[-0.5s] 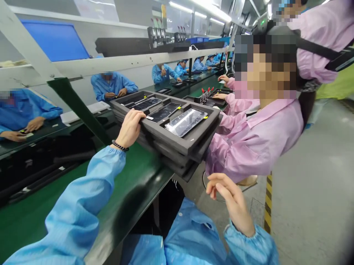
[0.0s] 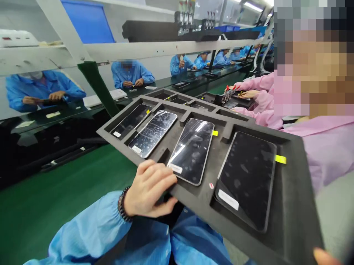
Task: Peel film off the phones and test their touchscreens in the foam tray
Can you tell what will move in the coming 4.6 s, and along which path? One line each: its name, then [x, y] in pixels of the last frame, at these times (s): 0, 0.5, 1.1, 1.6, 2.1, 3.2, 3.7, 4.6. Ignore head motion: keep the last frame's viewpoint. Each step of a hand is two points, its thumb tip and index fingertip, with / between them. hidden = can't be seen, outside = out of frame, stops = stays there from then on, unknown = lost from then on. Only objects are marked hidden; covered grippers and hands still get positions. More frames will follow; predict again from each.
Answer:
dark gray foam tray holding four phones: [185, 151] [123, 201] [111, 194] [116, 193] stops
left hand: [172, 197]/[176, 182] [121, 244]/[118, 233] [127, 176]/[127, 163] [138, 174]/[138, 155] [139, 173]/[139, 154] [124, 176]/[127, 160] [130, 183]/[128, 158] [123, 164]/[125, 157]

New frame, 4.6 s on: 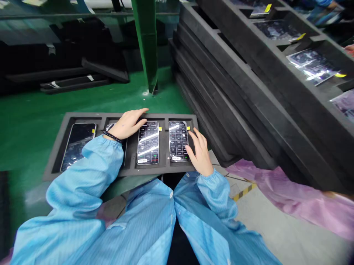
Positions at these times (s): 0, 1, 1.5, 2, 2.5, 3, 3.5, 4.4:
left hand: [147, 119]/[148, 110] [149, 120]/[149, 110] [131, 144]/[136, 135] [135, 157]/[140, 148] [145, 151]/[147, 138] [145, 149]/[146, 135] [143, 150]/[145, 138] [160, 128]/[158, 112]
right hand: [187, 146]/[189, 131] [185, 135]/[185, 122] [184, 151]/[185, 136] [188, 149]/[187, 137] [190, 148]/[188, 137] [190, 148]/[188, 137] [189, 148]/[188, 137] [192, 139]/[189, 130]

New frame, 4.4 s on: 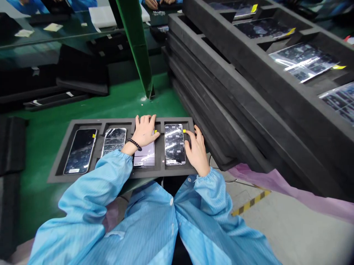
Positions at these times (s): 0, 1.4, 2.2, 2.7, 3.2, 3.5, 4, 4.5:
left hand: [157, 132]/[155, 116] [139, 153]/[143, 142] [135, 152]/[145, 149] [143, 142]/[144, 131] [139, 144]/[139, 131] [133, 135]/[136, 126] [137, 134]/[138, 125] [143, 136]/[145, 124]
right hand: [188, 141]/[185, 132] [187, 147]/[187, 135] [187, 147]/[188, 135] [187, 147]/[188, 135] [173, 134]/[170, 126] [173, 133]/[171, 124] [170, 133]/[167, 125] [179, 132]/[178, 123]

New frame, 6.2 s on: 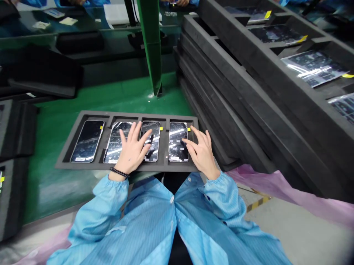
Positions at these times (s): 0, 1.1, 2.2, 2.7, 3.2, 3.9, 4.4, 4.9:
left hand: [150, 143]/[151, 131] [152, 150]/[155, 138] [146, 160]/[151, 149] [142, 156]/[148, 143] [132, 171]/[140, 160] [148, 176]/[157, 158] [140, 168]/[151, 152] [133, 155]/[144, 141]
right hand: [188, 144]/[182, 140] [187, 151]/[181, 146] [183, 155]/[177, 149] [190, 163]/[184, 160] [174, 166]/[169, 162] [189, 162]/[182, 159] [179, 156]/[174, 149] [193, 145]/[189, 135]

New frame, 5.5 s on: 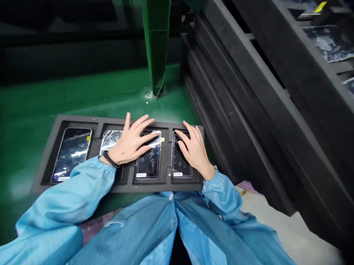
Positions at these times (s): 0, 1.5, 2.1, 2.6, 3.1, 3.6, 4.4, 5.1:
left hand: [149, 147]/[158, 135] [144, 148]/[144, 137] [143, 157]/[143, 144] [140, 185]/[140, 186] [140, 175]/[158, 149] [137, 172]/[142, 157] [133, 185]/[139, 173] [126, 189]/[138, 171]
right hand: [179, 141]/[175, 131] [192, 146]/[189, 138] [192, 154]/[188, 146] [189, 180]/[190, 185] [184, 175]/[181, 150] [191, 166]/[189, 153] [193, 172]/[189, 164] [191, 180]/[188, 174]

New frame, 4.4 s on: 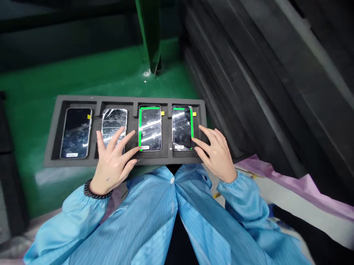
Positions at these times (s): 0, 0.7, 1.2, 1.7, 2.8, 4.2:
left hand: [135, 157]/[141, 149] [128, 160]/[139, 146] [126, 155]/[136, 141] [123, 158]/[134, 142] [123, 155]/[134, 141] [124, 155]/[133, 141]
right hand: [195, 147]/[192, 140] [194, 155]/[191, 151] [198, 154]/[195, 150] [196, 151]/[192, 146] [177, 118]/[175, 110] [177, 159]/[175, 158]

